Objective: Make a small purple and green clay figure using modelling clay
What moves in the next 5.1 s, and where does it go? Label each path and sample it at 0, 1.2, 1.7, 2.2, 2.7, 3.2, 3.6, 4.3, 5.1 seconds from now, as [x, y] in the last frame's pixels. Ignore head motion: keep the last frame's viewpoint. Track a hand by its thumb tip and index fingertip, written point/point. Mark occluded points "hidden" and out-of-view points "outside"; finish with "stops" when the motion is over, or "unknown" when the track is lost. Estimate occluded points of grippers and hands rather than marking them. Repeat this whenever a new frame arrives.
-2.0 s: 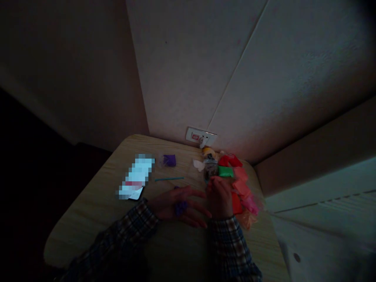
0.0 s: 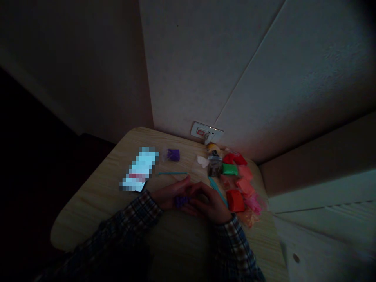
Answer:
purple clay grape cluster: [182, 201] [181, 202] [181, 204] [185, 197] [195, 185] [193, 183] [193, 184] [197, 196] [196, 195]
left hand: [193, 177]/[203, 192] [195, 181]/[202, 196] [193, 182]/[199, 201] [193, 177]/[202, 191] [196, 186]/[197, 179] [196, 185]/[194, 180] [196, 187]/[194, 181] [197, 201]/[200, 188] [183, 165]/[187, 165]
right hand: [191, 200]/[191, 196] [189, 201]/[190, 198] [186, 205]/[183, 199] [191, 199]/[189, 195] [199, 189]/[199, 186] [200, 190]/[201, 191] [199, 192]/[202, 191] [193, 211]/[193, 180] [195, 203]/[197, 189]

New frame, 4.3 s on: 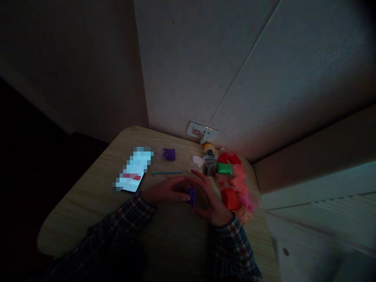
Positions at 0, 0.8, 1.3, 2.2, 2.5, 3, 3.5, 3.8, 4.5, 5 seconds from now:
bag of purple clay: [169, 154] [169, 154] [169, 154] [169, 154] [169, 154] [169, 154] [169, 154] [170, 153] [177, 182] [173, 190]
small lump of purple clay: [173, 181] [173, 181] [173, 181] [173, 181] [175, 179] [180, 175] [201, 172] [221, 174] [209, 181] [201, 187]
left hand: [192, 200]/[195, 188] [178, 165]/[183, 165] [176, 163]/[180, 163] [174, 167]/[177, 163] [173, 174]/[176, 166] [178, 177]/[182, 175] [163, 156]/[159, 148] [163, 156]/[160, 147] [183, 171]/[186, 169] [186, 178]/[182, 171]
right hand: [189, 210]/[189, 180] [190, 203]/[192, 189] [186, 209]/[189, 191] [235, 176]/[239, 169] [222, 170]/[231, 164] [195, 174]/[192, 168] [199, 172]/[196, 171] [222, 170]/[219, 171] [205, 173]/[196, 179] [185, 187]/[185, 189]

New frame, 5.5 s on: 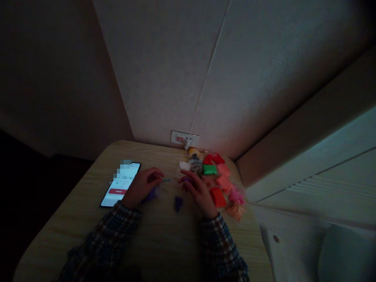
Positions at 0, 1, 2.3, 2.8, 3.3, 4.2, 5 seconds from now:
bag of purple clay: [151, 194] [141, 190] stops
small lump of purple clay: [187, 179] [176, 187] [170, 187] [175, 188] [176, 190] hidden hidden
left hand: [164, 180]/[164, 178] [176, 189]/[176, 184] [175, 190]/[174, 189] [178, 190]/[177, 187] [178, 192]/[175, 189] [178, 189]/[176, 188] [175, 186]/[174, 186]
right hand: [185, 182]/[181, 173] [176, 188]/[177, 186] [182, 185]/[179, 187] [180, 187]/[180, 186] [174, 193]/[176, 191] [182, 190]/[176, 187] [186, 180]/[184, 185]

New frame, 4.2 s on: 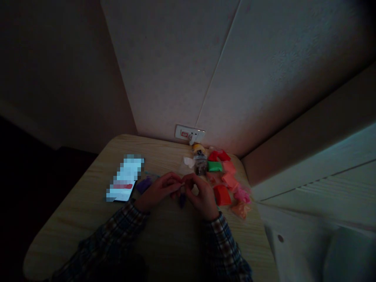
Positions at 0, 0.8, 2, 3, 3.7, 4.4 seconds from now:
purple clay grape cluster: [183, 201] [183, 201] [182, 199] [188, 202] [188, 206] [191, 205]
left hand: [183, 185]/[181, 184] [180, 182]/[179, 182] [176, 203]/[185, 194] [189, 205]/[187, 197] [187, 205]/[186, 197] [189, 203]/[188, 197]
right hand: [186, 187]/[181, 183] [191, 177]/[188, 181] [197, 187]/[199, 190] [203, 198]/[199, 199] [203, 205]/[201, 205] [205, 203]/[206, 202]

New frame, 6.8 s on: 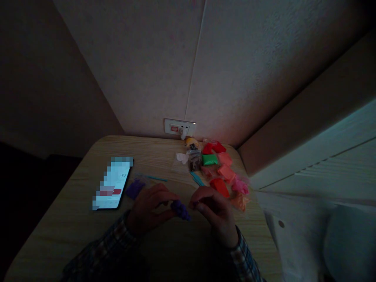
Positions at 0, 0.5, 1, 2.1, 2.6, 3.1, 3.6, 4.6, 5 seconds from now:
purple clay grape cluster: [180, 210] [181, 211] [182, 211] [183, 212] [183, 210] [182, 205] [183, 195] [181, 193] [169, 196]
left hand: [180, 207]/[178, 200] [181, 210]/[179, 201] [180, 211]/[179, 201] [183, 212]/[181, 201] [182, 211]/[182, 198] [179, 207]/[181, 195] [177, 202]/[176, 188] [164, 180]/[172, 175] [163, 178]/[177, 169]
right hand: [196, 204]/[193, 203] [198, 207]/[196, 206] [193, 210]/[193, 209] [190, 212]/[193, 211] [191, 208]/[191, 209] [192, 206]/[184, 193] [185, 200]/[184, 191] [185, 193]/[180, 187] [176, 203]/[173, 195]

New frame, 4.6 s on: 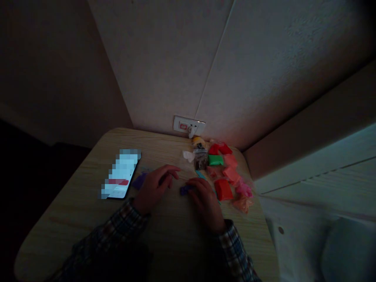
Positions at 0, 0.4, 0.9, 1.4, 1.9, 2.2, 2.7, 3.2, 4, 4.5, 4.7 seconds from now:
purple clay grape cluster: [186, 190] [175, 190] [181, 190] [187, 189] [185, 192] [183, 192] [186, 191] [186, 191] [186, 190] [185, 185] [185, 185]
left hand: [172, 175]/[180, 171] [171, 172]/[185, 166] [184, 189]/[189, 172] [187, 194]/[183, 194] [185, 195]/[184, 193] [185, 191]/[183, 193] [183, 187]/[181, 189] [174, 173]/[180, 179] [184, 197]/[188, 183] [183, 188]/[184, 183] [182, 189]/[184, 184]
right hand: [190, 189]/[185, 184] [183, 198]/[180, 189] [184, 195]/[181, 193] [188, 195]/[184, 195] [191, 194]/[187, 193] [189, 195]/[184, 192] [193, 190]/[189, 194] [203, 185]/[200, 186] [206, 183]/[206, 183] [208, 182]/[205, 182] [205, 184]/[205, 184]

